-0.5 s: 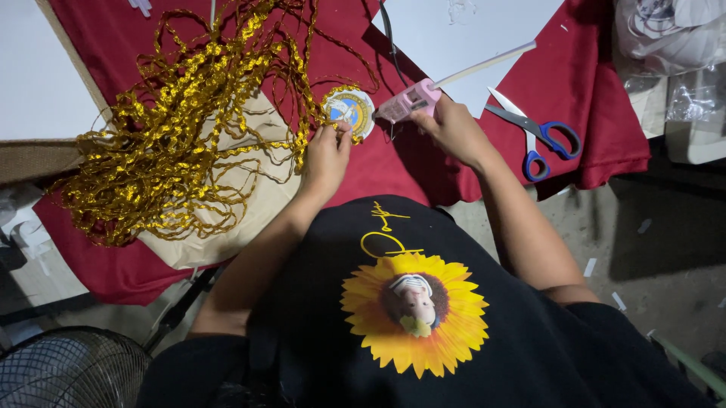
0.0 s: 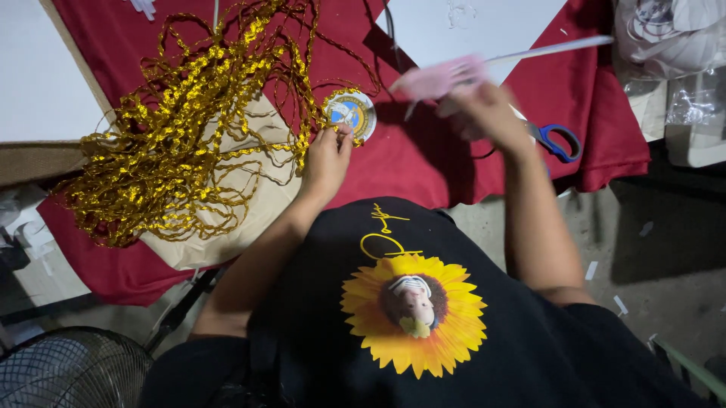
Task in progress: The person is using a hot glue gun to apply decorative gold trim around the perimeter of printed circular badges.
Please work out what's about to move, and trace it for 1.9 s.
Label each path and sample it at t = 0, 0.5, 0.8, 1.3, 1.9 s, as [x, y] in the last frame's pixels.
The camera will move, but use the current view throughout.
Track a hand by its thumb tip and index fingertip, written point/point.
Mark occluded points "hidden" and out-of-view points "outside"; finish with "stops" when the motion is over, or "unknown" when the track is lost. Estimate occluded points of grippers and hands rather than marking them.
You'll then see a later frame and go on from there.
pink hot glue gun: [445, 80] [507, 22] [513, 26] stops
left hand: [350, 135]/[346, 132] [348, 132]/[344, 130] [349, 127]/[346, 127] [354, 136]/[353, 124] [356, 155]/[363, 138]
right hand: [455, 90]/[450, 97] [542, 23]/[528, 41] [370, 142]/[371, 118] [368, 126]/[369, 115] [389, 119]/[387, 109]

